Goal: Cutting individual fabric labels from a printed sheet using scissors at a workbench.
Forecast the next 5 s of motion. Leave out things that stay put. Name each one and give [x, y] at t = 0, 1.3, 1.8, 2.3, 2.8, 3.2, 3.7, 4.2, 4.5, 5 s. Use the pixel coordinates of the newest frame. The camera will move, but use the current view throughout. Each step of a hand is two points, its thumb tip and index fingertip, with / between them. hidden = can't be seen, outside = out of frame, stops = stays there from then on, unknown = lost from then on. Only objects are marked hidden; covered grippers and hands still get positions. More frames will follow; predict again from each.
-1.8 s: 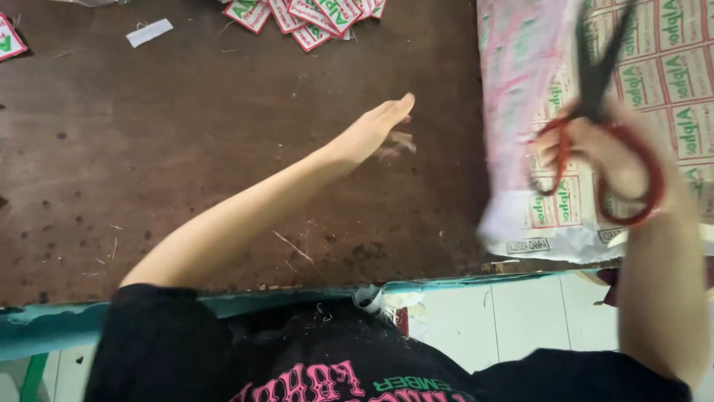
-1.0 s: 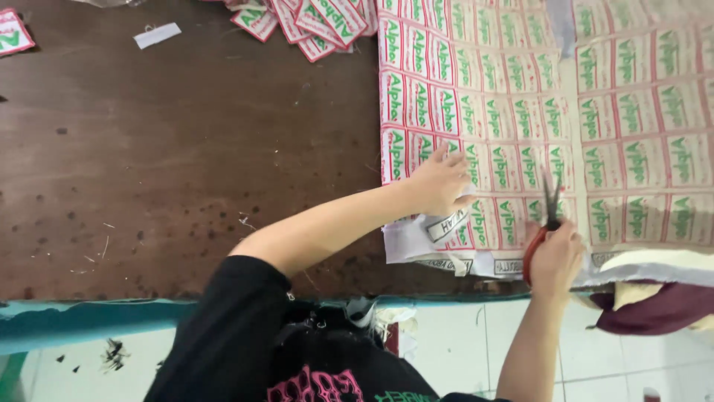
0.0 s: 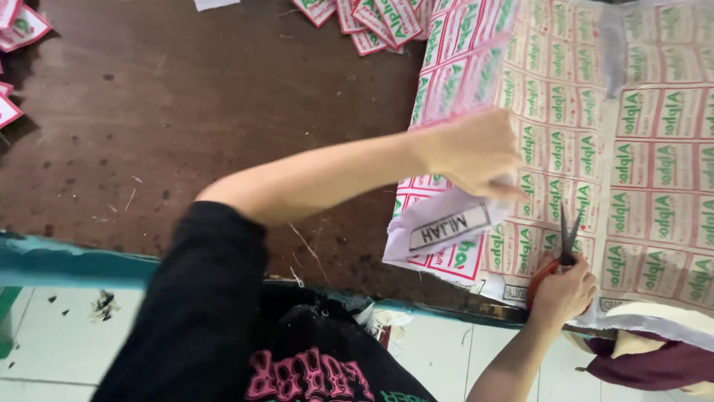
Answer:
red-handled scissors: [564, 260] [573, 257] [576, 254] [507, 315] [449, 302] [457, 335] [431, 382] [423, 373] [432, 374] [418, 359]
printed fabric label sheet: [508, 140] [461, 162] [453, 198] [450, 212] [444, 218] [450, 215] [456, 222] [469, 231] [457, 244] [454, 241]
left hand: [524, 200]/[478, 174] [368, 291]/[394, 243] [376, 295]/[370, 307] [363, 295]/[363, 301] [366, 303]/[355, 307] [367, 310]/[340, 295] [390, 306]/[390, 303] [384, 316]/[383, 312] [389, 320]/[404, 301] [403, 310]/[399, 311]
right hand: [554, 254]/[576, 256] [559, 256]/[583, 256] [563, 254]/[583, 250] [505, 332]/[480, 317] [445, 311]/[443, 321] [473, 341]/[431, 350] [453, 388]/[403, 384] [453, 387]/[394, 368] [457, 388]/[404, 370] [435, 378]/[388, 365]

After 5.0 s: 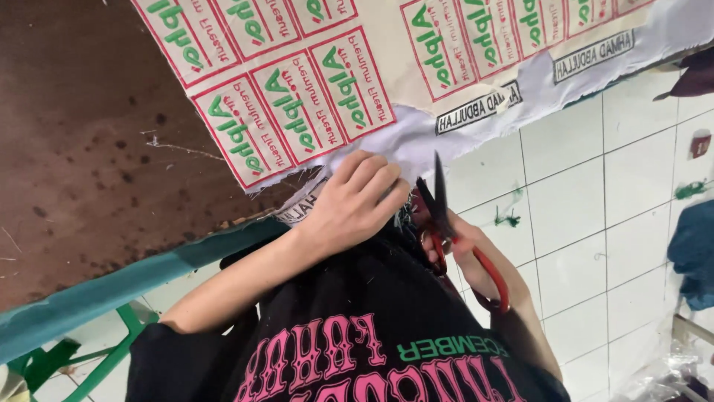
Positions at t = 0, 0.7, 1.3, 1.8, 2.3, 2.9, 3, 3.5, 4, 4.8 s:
red-handled scissors: [444, 229] [439, 215] [435, 218] [435, 214] [431, 208] [430, 202] [430, 198] [427, 199] [423, 187] [427, 175]
printed fabric label sheet: [424, 67] [415, 55] [410, 56] [408, 59] [406, 63] [408, 48] [406, 45] [409, 40] [407, 39] [400, 37]
left hand: [403, 187]/[400, 187] [404, 184]/[404, 180] [406, 183]/[402, 181] [408, 186]/[402, 186] [410, 187]/[402, 185] [406, 188]/[401, 187] [405, 188]/[402, 187] [386, 168]/[383, 169] [380, 166]/[384, 167] [373, 168]/[384, 165]
right hand: [467, 252]/[416, 241] [470, 227]/[419, 241] [481, 232]/[415, 240] [474, 228]/[418, 238] [466, 222]/[421, 239] [453, 208]/[417, 231] [457, 204]/[410, 224] [455, 199]/[408, 221] [445, 184]/[405, 213] [452, 172]/[410, 205]

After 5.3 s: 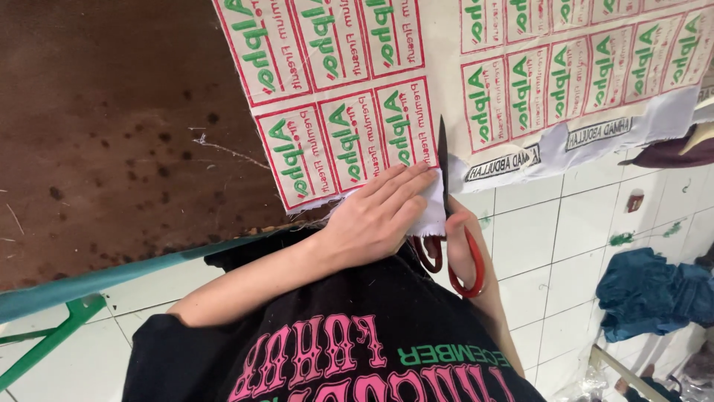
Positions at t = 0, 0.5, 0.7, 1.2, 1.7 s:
printed fabric label sheet: [463, 92] [463, 91] [462, 91] [462, 83] [472, 79]
left hand: [409, 207]/[421, 202] [408, 209]/[423, 203] [407, 210]/[422, 203] [412, 213]/[425, 208] [408, 218]/[414, 215]
right hand: [468, 212]/[414, 220] [479, 206]/[427, 225] [478, 206]/[431, 229] [479, 207]/[437, 227] [470, 199]/[417, 196]

